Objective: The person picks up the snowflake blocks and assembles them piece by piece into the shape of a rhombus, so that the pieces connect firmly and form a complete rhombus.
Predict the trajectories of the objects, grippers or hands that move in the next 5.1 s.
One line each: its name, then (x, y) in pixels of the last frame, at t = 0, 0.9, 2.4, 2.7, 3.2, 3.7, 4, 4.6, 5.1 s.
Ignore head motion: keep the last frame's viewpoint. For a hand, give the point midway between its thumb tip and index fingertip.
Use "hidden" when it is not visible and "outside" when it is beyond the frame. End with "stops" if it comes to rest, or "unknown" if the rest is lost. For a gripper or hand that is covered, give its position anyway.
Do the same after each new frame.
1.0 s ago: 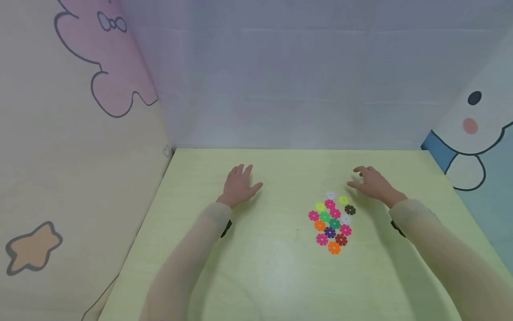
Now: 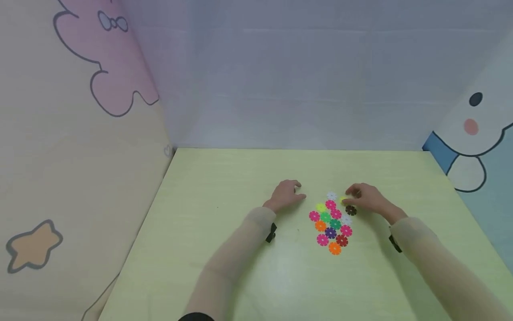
white snowflake block: (332, 196) (332, 196) hidden (314, 192) (300, 193) (287, 191) (281, 191) (277, 190) (276, 190)
yellow snowflake block: (344, 201) (344, 200) (348, 195) (348, 193) (350, 193) (348, 192) (344, 189) (331, 188) (317, 186)
left hand: (302, 191) (328, 193) (323, 189) (312, 189) (296, 192) (282, 191) (279, 190) (274, 189) (273, 188)
right hand: (343, 198) (343, 199) (347, 196) (347, 193) (350, 192) (348, 190) (344, 188) (331, 186) (317, 185)

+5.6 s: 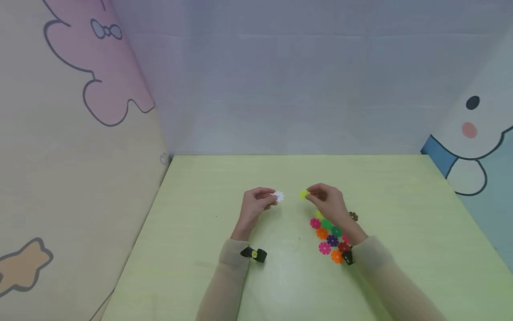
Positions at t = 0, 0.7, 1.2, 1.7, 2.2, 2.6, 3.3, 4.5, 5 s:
white snowflake block: (278, 197) (278, 197) (278, 197) (279, 198) (280, 198) (279, 199) (279, 200) (279, 208) (275, 206)
yellow snowflake block: (305, 194) (293, 197) (289, 197) (289, 198) (289, 198) (287, 198) (286, 198) (286, 203) (284, 202)
left hand: (275, 195) (275, 195) (275, 195) (277, 196) (277, 196) (276, 197) (277, 198) stops
right hand: (305, 194) (293, 197) (290, 198) (289, 199) (290, 199) (288, 200) (287, 197) (287, 199) (301, 200)

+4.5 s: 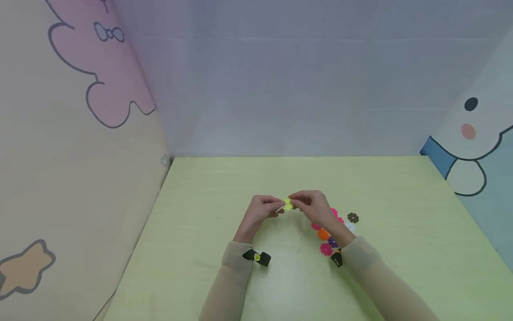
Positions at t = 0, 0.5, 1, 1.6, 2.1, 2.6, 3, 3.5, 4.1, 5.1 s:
dark brown snowflake block: (353, 218) (353, 218) (353, 218) (353, 218) (353, 216) (351, 214) (337, 207) (318, 201) (302, 200) (290, 202)
right hand: (289, 200) (303, 201) (324, 203) (344, 215) (350, 218) (349, 213) (340, 206) (319, 200) (303, 198) (291, 202)

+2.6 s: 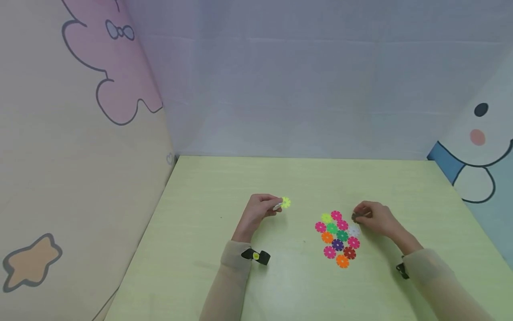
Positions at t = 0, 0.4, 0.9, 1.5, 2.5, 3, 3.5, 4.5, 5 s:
dark brown snowflake block: (357, 217) (343, 209) (324, 203) (308, 201) (296, 203) stops
right hand: (354, 216) (345, 208) (324, 202) (308, 200) (296, 203) (295, 204) stops

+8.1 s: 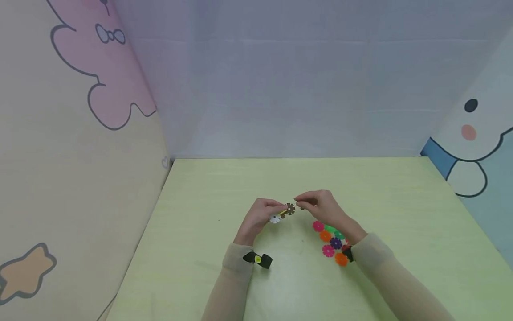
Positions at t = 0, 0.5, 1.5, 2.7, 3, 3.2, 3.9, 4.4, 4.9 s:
pink snowflake block: hidden hidden (334, 213) (331, 206) (318, 204) (310, 204) (301, 207) (298, 207) (297, 207)
right hand: (294, 204) (309, 199) (331, 212) (330, 205) (318, 203) (310, 204) (300, 206) (297, 207) (296, 208)

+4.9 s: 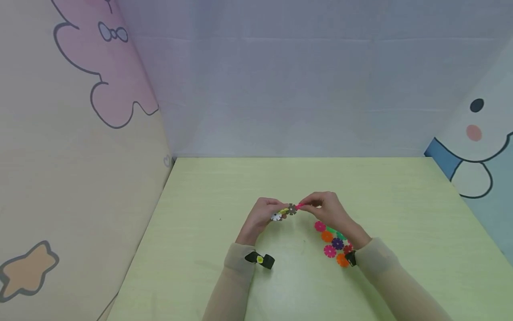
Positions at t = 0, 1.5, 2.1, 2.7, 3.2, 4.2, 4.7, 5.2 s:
right hand: (298, 208) (297, 209) (297, 208) (295, 206) (294, 207) (319, 208) (324, 215) (323, 215)

